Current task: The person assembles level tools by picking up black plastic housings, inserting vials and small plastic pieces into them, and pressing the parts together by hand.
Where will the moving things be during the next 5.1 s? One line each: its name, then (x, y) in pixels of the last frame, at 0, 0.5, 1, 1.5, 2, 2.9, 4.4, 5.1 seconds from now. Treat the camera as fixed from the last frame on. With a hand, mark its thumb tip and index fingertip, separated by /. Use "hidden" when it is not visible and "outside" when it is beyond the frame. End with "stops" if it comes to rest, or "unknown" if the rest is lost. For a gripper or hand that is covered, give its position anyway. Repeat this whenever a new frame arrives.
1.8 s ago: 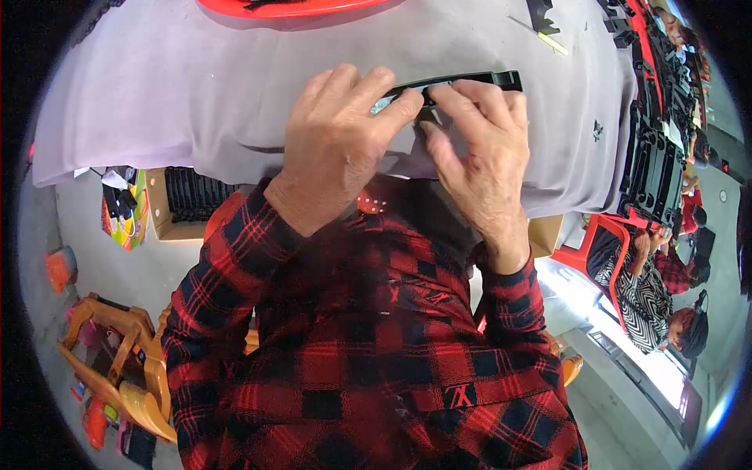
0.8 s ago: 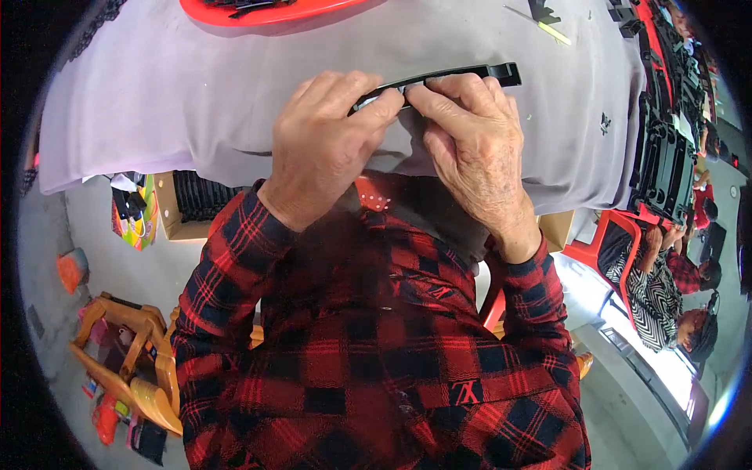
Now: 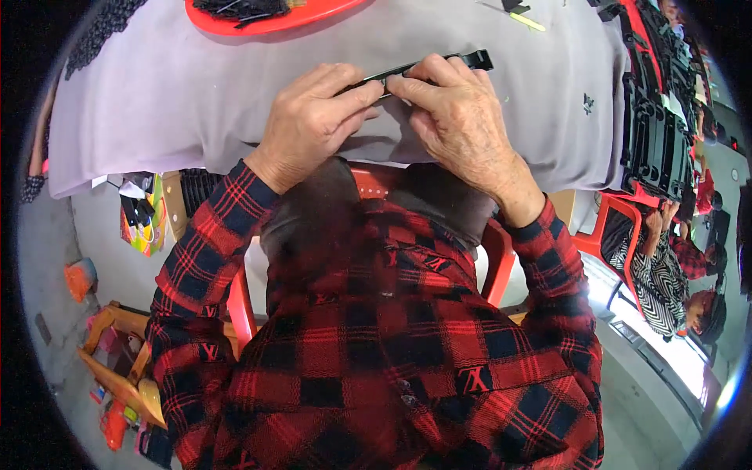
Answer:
left hand: (370, 112)/(377, 90) (385, 106)/(398, 81) (383, 109)/(408, 82) (379, 107)/(413, 80) (381, 103)/(410, 84) (383, 108)/(412, 86) (385, 115)/(415, 91) (379, 116)/(411, 91)
right hand: (410, 110)/(393, 88) (427, 111)/(407, 77) (468, 66)/(472, 44) (435, 74)/(434, 67) (438, 77)/(438, 73) (432, 78)/(438, 74) (428, 78)/(436, 78) (427, 75)/(433, 70)

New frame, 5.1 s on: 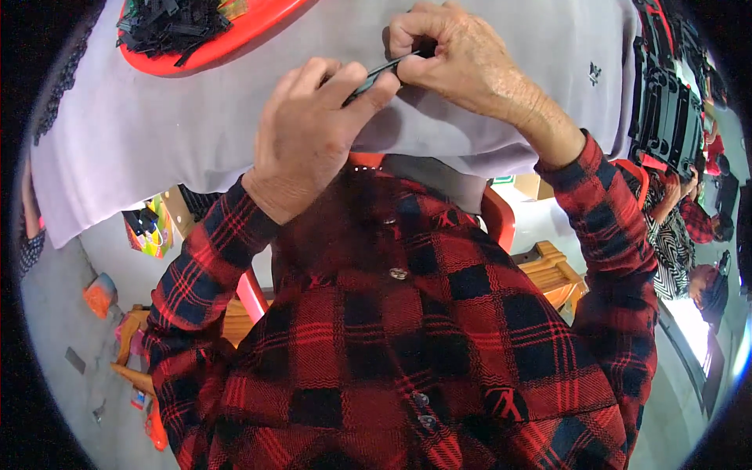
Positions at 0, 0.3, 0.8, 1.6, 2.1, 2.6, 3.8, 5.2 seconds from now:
left hand: (359, 112)/(391, 81) (356, 102)/(386, 77) (378, 66)/(377, 52) (381, 75)/(382, 65) (377, 70)/(378, 54) (383, 75)/(381, 59) (384, 71)/(381, 55) (385, 76)/(391, 57)

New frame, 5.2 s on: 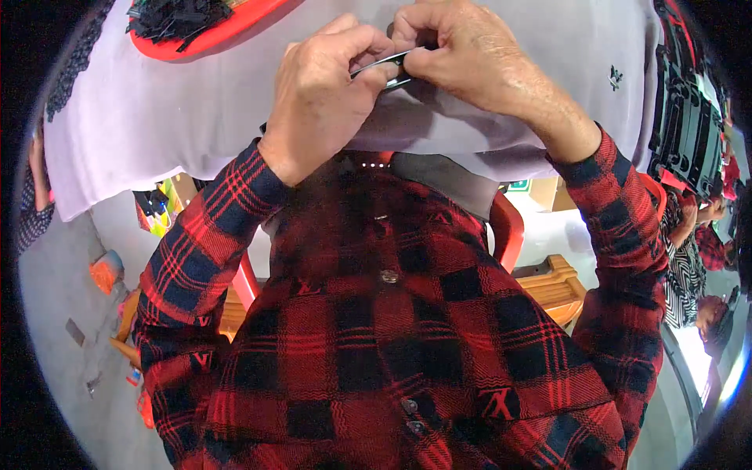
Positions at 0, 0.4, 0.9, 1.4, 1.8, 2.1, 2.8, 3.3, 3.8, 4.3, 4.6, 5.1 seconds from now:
black plastic level housing: (361, 83) (363, 82) (364, 81) (360, 82) (359, 85) (368, 76) (352, 82) (328, 94) (313, 103) (330, 93) (336, 96) (90, 111)
left hand: (388, 68)/(395, 48) (390, 65)/(389, 50) (390, 63)/(389, 48) (389, 64)/(387, 48) (390, 64)/(390, 47) (373, 58)/(366, 32) (337, 107)/(321, 67) (337, 104)/(325, 59) (331, 114)/(311, 76) (348, 109)/(332, 67) (332, 122)/(315, 91) (114, 122)/(98, 130)
right hand: (410, 51)/(423, 51) (408, 53)/(420, 55) (408, 53)/(421, 57) (406, 50)/(422, 50) (406, 54)/(416, 53) (439, 30)/(434, 15) (405, 92)/(398, 62) (390, 105)/(335, 75) (365, 120)/(368, 96) (386, 100)/(358, 80) (465, 55)/(460, 42) (494, 46)/(494, 43)

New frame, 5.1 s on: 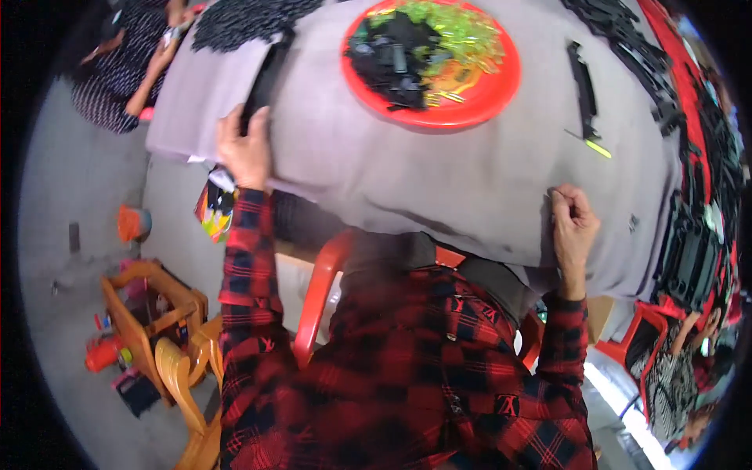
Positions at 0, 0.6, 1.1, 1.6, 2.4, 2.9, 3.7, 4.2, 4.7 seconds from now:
black plastic level housing: (583, 90) (583, 90) (581, 104) (524, 152) (490, 182) (490, 179) (495, 189) stops
left hand: (267, 109)/(247, 103) (258, 117)/(221, 110) (373, 162)/(374, 142) (538, 212)/(521, 164) (493, 194)/(510, 177) (468, 186)/(485, 162) (477, 196)/(493, 175) (480, 198)/(494, 171) (484, 198)/(494, 169)
right hand: (557, 194)/(557, 193) (588, 113)/(605, 110) (582, 140)/(600, 129) (502, 209)/(527, 192) (524, 146)/(528, 135) (449, 87)/(450, 84) (520, 199)/(518, 190) (514, 189)/(514, 182) (515, 189)/(516, 183)

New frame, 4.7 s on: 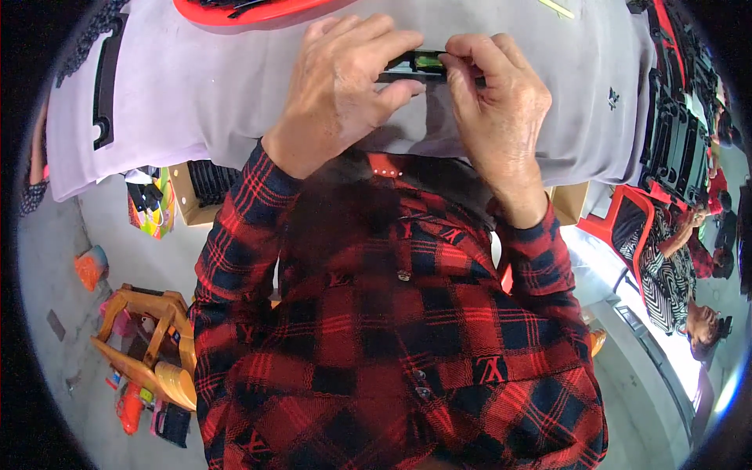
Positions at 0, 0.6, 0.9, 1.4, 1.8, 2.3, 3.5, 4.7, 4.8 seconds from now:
left hand: (408, 83)/(414, 41) (412, 80)/(419, 43) (432, 63)/(432, 41) (426, 58)/(417, 45) (415, 53)/(404, 47) (419, 56)/(416, 46) (393, 74)/(402, 37) (308, 65)/(295, 38) (287, 62)/(287, 47)
right hand: (451, 62)/(450, 53) (440, 85)/(452, 52) (433, 105)/(435, 66) (442, 102)/(436, 64) (452, 104)/(447, 70) (449, 102)/(432, 65) (434, 93)/(412, 59) (509, 15)/(500, 8) outside

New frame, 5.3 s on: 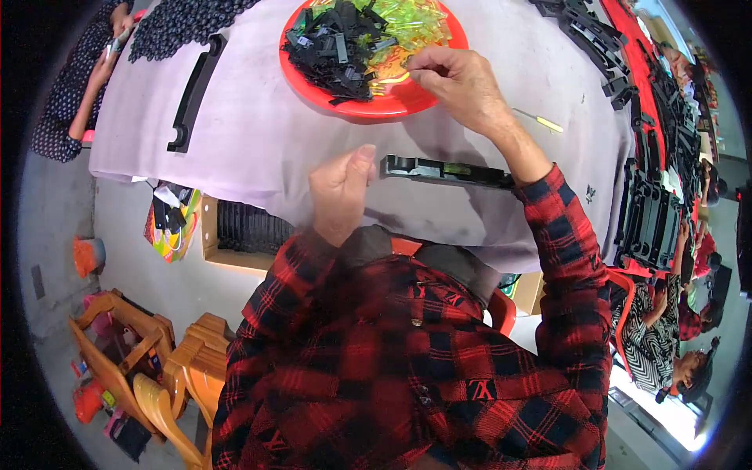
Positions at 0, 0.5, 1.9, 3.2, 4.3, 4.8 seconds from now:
black plastic level housing: (452, 172) (452, 172) (452, 172) (449, 170) (435, 179) (439, 176)
small flat black plastic strip: hidden hidden (497, 150) (476, 172) (460, 174) (462, 173)
left hand: (362, 144)/(369, 180) (373, 146)/(372, 180) (445, 123)/(438, 110) (434, 178)/(443, 147) (430, 195)/(440, 161) (427, 191)/(442, 177)
right hand: (418, 72)/(413, 68) (374, 76)/(379, 71) (515, 150)/(515, 148) (491, 173)/(491, 175) (484, 171)/(486, 173) (482, 171)/(482, 175)

